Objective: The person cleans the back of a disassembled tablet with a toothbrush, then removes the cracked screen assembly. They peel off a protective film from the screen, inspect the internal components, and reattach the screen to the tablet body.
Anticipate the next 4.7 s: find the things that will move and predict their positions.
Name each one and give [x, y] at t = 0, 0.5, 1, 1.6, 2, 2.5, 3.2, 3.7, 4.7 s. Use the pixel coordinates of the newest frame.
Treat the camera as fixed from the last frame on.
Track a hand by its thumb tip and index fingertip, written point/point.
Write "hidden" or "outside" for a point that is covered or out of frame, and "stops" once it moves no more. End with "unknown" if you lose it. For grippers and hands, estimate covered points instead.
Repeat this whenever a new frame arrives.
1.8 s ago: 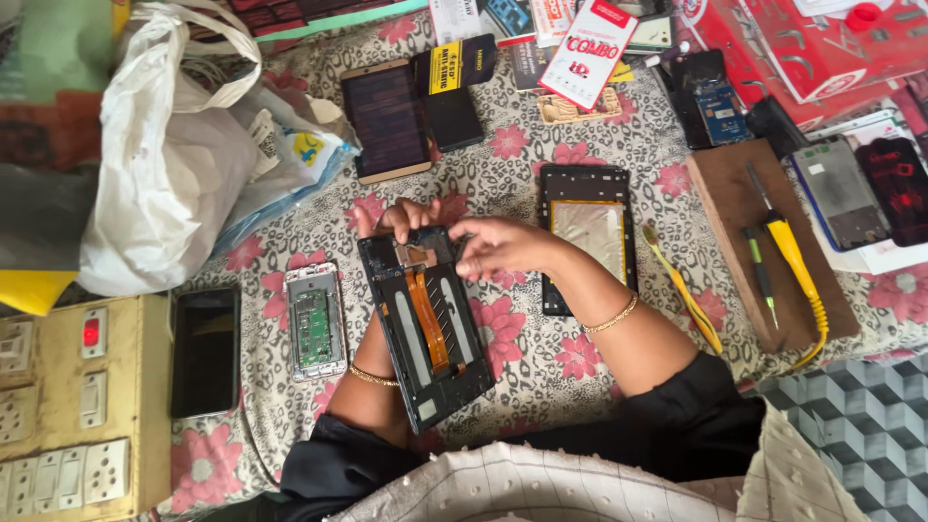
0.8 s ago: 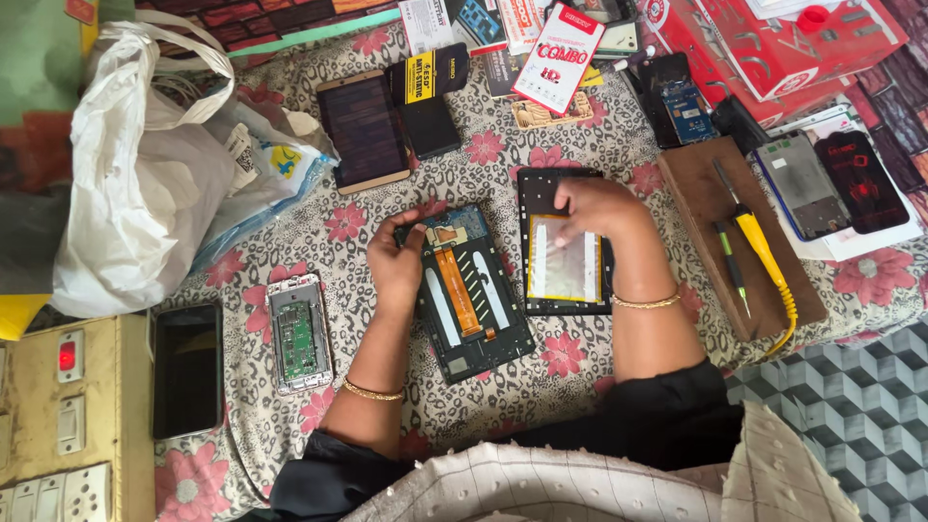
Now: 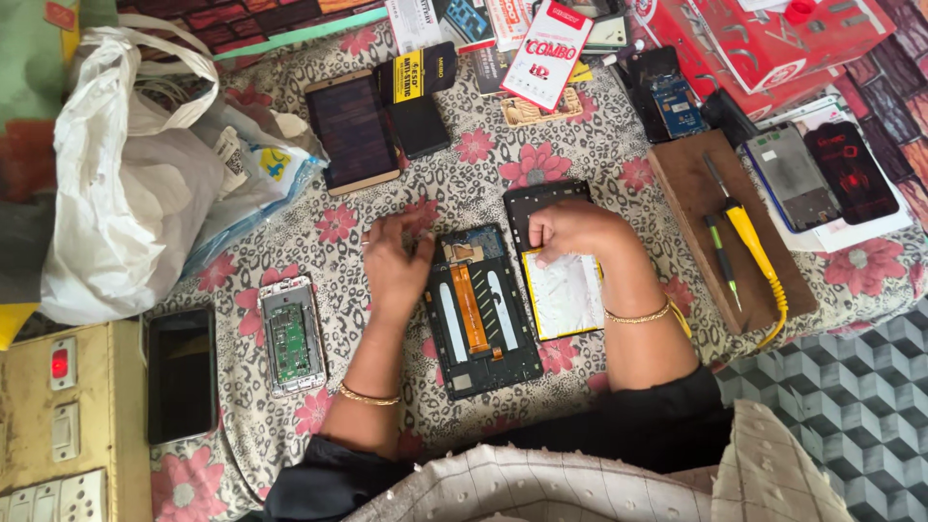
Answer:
flat silver battery with yellow edges: [564, 291] [500, 284] [461, 294] [460, 312] [460, 315] [459, 317] [456, 316] [460, 319] [466, 325]
black tablet back cover: [551, 203] [551, 203] [551, 203] [551, 203] [551, 203] [551, 203] [551, 203] [551, 203] [556, 256]
left hand: [423, 239]/[414, 217] [452, 279]/[475, 256] [459, 288]/[466, 266] [438, 309]/[428, 289] [437, 328]/[418, 306] [445, 320]/[419, 295] [443, 345]/[417, 313] [439, 335]/[419, 326] [446, 292]/[415, 307]
right hand: [542, 265]/[540, 247] [542, 246]/[533, 240] [495, 241]/[482, 247] [487, 272]/[478, 268] [488, 280]/[473, 269] [490, 281]/[492, 247] [511, 301]/[514, 266] [511, 293]/[514, 267] [582, 206]/[591, 198]

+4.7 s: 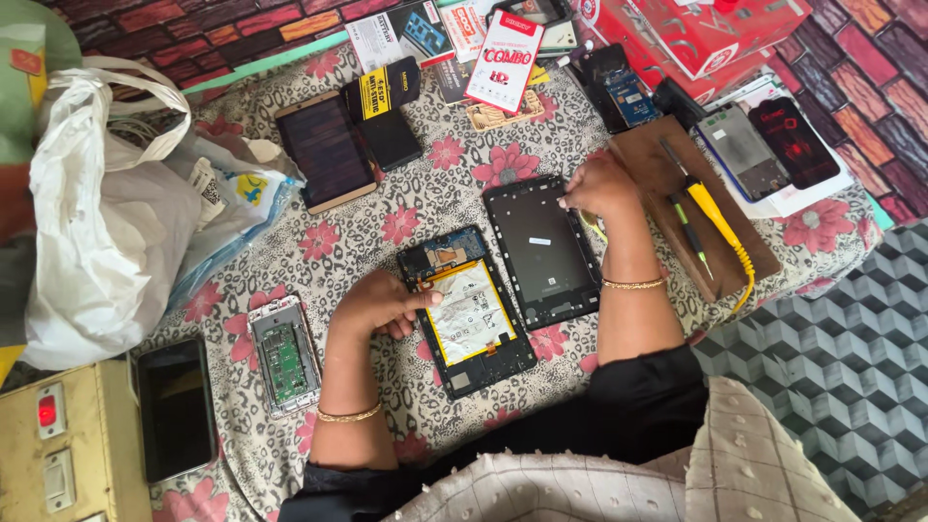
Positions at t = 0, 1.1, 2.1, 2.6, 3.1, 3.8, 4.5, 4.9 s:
black tablet back cover: [542, 252] [493, 240] [380, 297] [406, 281] [468, 277] [484, 309] [467, 267] [465, 253]
left hand: [438, 299]/[409, 317] [464, 308]/[468, 279] [335, 294]/[345, 239] [372, 292]/[379, 243] [383, 308]/[391, 286] [388, 308]/[410, 249] [370, 279]/[389, 202] [375, 271]/[397, 202]
right hand: [561, 206]/[570, 198] [528, 220]/[508, 188] [488, 233]/[468, 221] [489, 255]/[473, 237] [481, 234]/[464, 208] [470, 216]/[461, 207] [626, 95]/[624, 78] [621, 79]/[620, 87]

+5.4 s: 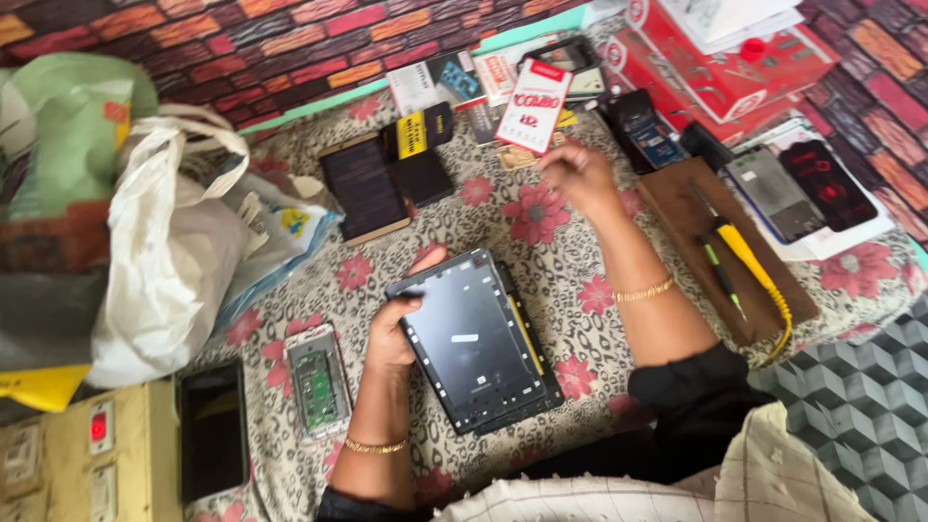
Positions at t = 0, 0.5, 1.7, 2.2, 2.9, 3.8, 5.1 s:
right hand: [549, 170]/[540, 167] [494, 250]/[486, 239] [479, 268]/[473, 256] [486, 265]/[475, 254] [486, 264]/[480, 254] [485, 267]/[482, 257] [487, 273]/[482, 263]

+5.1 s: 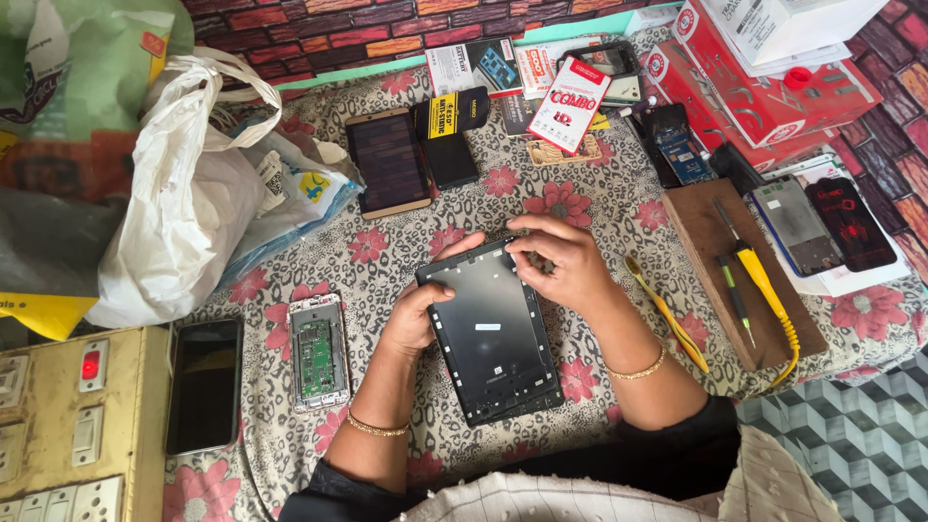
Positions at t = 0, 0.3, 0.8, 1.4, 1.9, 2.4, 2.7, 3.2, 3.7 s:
black tablet back cover: [487, 328] [487, 333] [488, 338] [488, 348] [492, 346] [495, 339] [493, 336] [487, 325] [487, 324]
left hand: [445, 296]/[478, 238] [447, 306]/[482, 246] [449, 306]/[485, 248] [446, 306]/[483, 257] [452, 305]/[487, 257] [434, 274]/[488, 251] [428, 258]/[486, 248] [414, 238]/[462, 239] [416, 235]/[463, 237]
right hand: [516, 258]/[513, 247] [518, 261]/[529, 238] [525, 262]/[524, 245] [545, 285]/[534, 260] [529, 280]/[534, 260] [525, 266]/[530, 249] [529, 252]/[526, 243] [500, 247]/[500, 237] [504, 251]/[509, 243]

